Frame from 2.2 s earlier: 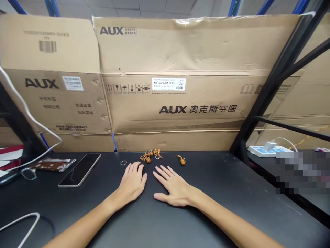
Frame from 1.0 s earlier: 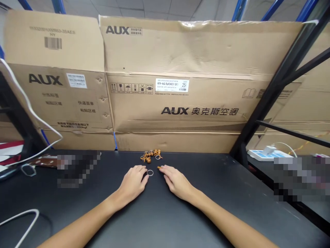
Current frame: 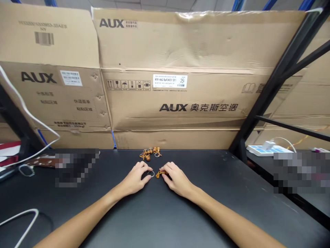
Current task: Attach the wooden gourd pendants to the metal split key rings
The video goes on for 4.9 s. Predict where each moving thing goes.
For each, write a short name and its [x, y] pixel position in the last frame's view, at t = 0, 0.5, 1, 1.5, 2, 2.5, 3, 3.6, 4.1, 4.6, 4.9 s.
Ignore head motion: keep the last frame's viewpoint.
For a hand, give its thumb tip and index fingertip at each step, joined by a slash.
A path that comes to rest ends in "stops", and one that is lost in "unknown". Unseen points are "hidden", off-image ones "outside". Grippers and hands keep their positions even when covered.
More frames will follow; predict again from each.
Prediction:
left hand: [150, 175]/[154, 171] [149, 177]/[148, 177] [154, 172]/[152, 180] [154, 175]/[155, 181] [155, 175]/[156, 181] [155, 175]/[156, 182] [156, 178]/[156, 183] [156, 177]/[155, 183] [156, 177]/[157, 180] [157, 179]/[155, 185] [155, 176]/[155, 181]

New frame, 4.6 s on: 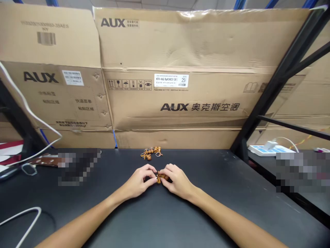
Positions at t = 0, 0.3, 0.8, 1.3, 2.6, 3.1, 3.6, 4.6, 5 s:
left hand: [158, 178]/[156, 184] [157, 176]/[157, 180] [160, 182]/[152, 189] [158, 179]/[152, 190] [157, 176]/[155, 186] [157, 178]/[151, 188] [158, 179]/[152, 190] [156, 177]/[156, 186] [155, 173]/[154, 182]

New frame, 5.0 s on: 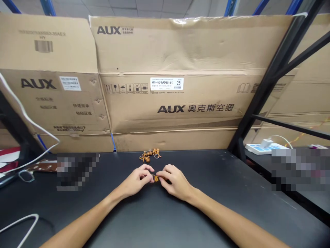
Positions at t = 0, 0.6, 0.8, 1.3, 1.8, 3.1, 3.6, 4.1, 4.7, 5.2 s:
wooden gourd pendant: [157, 178] [156, 180] [157, 178] [157, 171] [157, 158] stops
metal split key ring: [154, 176] [154, 176] [154, 176] [154, 175] [155, 157] stops
wooden gourd pendant: [146, 159] [146, 159] [146, 159] [146, 159] [146, 159] [146, 159] [153, 166] [161, 175] stops
left hand: [154, 175]/[153, 185] [154, 177]/[154, 185] [154, 177]/[154, 185] [155, 183]/[153, 186] [155, 183]/[155, 171] [151, 174]/[145, 160] [150, 174]/[151, 169] [154, 185]/[159, 180] [156, 188]/[160, 183] [156, 187]/[161, 183]
right hand: [161, 178]/[156, 176] [160, 179]/[155, 177] [162, 177]/[157, 175] [159, 179]/[164, 184] [160, 179]/[158, 166] [160, 180]/[158, 167] [160, 180]/[159, 167] [162, 177]/[161, 176] stops

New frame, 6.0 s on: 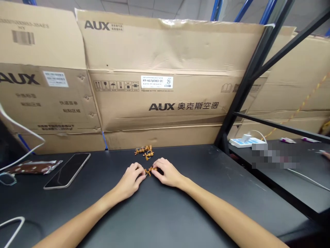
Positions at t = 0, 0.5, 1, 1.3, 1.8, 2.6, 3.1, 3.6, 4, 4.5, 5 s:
wooden gourd pendant: [150, 155] [150, 155] [150, 155] [150, 155] [150, 155] [150, 155] [150, 155] [150, 155] [150, 155] [149, 158] [147, 163]
metal split key ring: [147, 154] [147, 154] [147, 154] [147, 154] [147, 154] [147, 154] [147, 154] [147, 154] [147, 154] [146, 163] [147, 165]
wooden gourd pendant: [151, 170] [150, 171] [150, 171] [149, 169] [148, 168] [149, 168] [149, 170] [156, 163] [159, 158] [163, 156] [163, 156]
metal split key ring: [145, 173] [145, 174] [145, 174] [144, 173] [143, 171] [144, 171] [144, 171] [137, 169] [131, 161] [128, 164] [128, 164]
left hand: [145, 174]/[145, 178] [145, 175]/[145, 179] [146, 176]/[143, 180] [144, 174]/[145, 179] [145, 172]/[144, 178] [143, 173]/[144, 178] [143, 173]/[145, 179] [137, 170]/[137, 174] [132, 165]/[133, 164] [145, 166]/[145, 163] [147, 165]/[146, 164]
right hand: [153, 172]/[154, 171] [153, 173]/[153, 172] [152, 173]/[151, 173] [152, 171]/[152, 172] [152, 170]/[152, 171] [152, 171]/[152, 172] [152, 171]/[153, 172] [158, 164]/[159, 166] [159, 160]/[155, 156] [151, 159]/[149, 160] [149, 163]/[146, 166]

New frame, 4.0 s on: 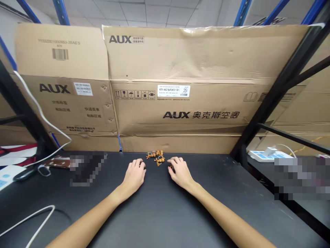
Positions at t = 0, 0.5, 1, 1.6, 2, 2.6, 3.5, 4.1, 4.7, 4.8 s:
wooden gourd pendant: [161, 161] [161, 164] [160, 169] [162, 169] [163, 170] [163, 170] [163, 172] [164, 175] stops
metal split key ring: [159, 158] [158, 168] [159, 170] [161, 172] hidden hidden hidden hidden [158, 174] [158, 175]
left hand: [145, 169]/[146, 169] [157, 172]/[157, 169] [160, 172]/[159, 170] [159, 171]/[160, 176] [159, 172]/[159, 178] [160, 173]/[158, 178] [158, 175]/[161, 177] [157, 174]/[161, 171] [157, 175]/[161, 175] [157, 174]/[159, 177]
right hand: [170, 167]/[167, 162] [163, 165]/[161, 166] [162, 171]/[159, 172] [164, 168]/[162, 170] [164, 170]/[163, 168] [161, 171]/[162, 177] [161, 172]/[162, 179] [160, 173]/[161, 179] stops

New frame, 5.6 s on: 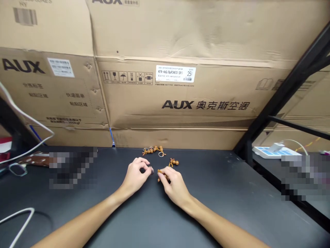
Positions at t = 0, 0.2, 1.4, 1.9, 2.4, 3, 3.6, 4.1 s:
metal split key ring: [152, 171] [152, 170] hidden hidden [138, 166] stops
wooden gourd pendant: [160, 149] [160, 149] [160, 149] [160, 155] [159, 169] [160, 173] [162, 175] [163, 175]
metal split key ring: [161, 154] [161, 154] [161, 155] [158, 161] [157, 167] [155, 174] [155, 171] [156, 174]
left hand: [150, 168]/[150, 175] [150, 168]/[150, 175] [160, 178]/[160, 177] [160, 178]/[156, 172] [157, 177]/[161, 175] [153, 171]/[155, 176] [154, 168]/[155, 174] [157, 173]/[156, 180]
right hand: [160, 174]/[159, 179] [160, 173]/[159, 180] [159, 171]/[158, 159] [161, 174]/[156, 165] [166, 168]/[163, 165] [161, 173]/[159, 174] [161, 174]/[160, 176] [162, 174]/[162, 175]

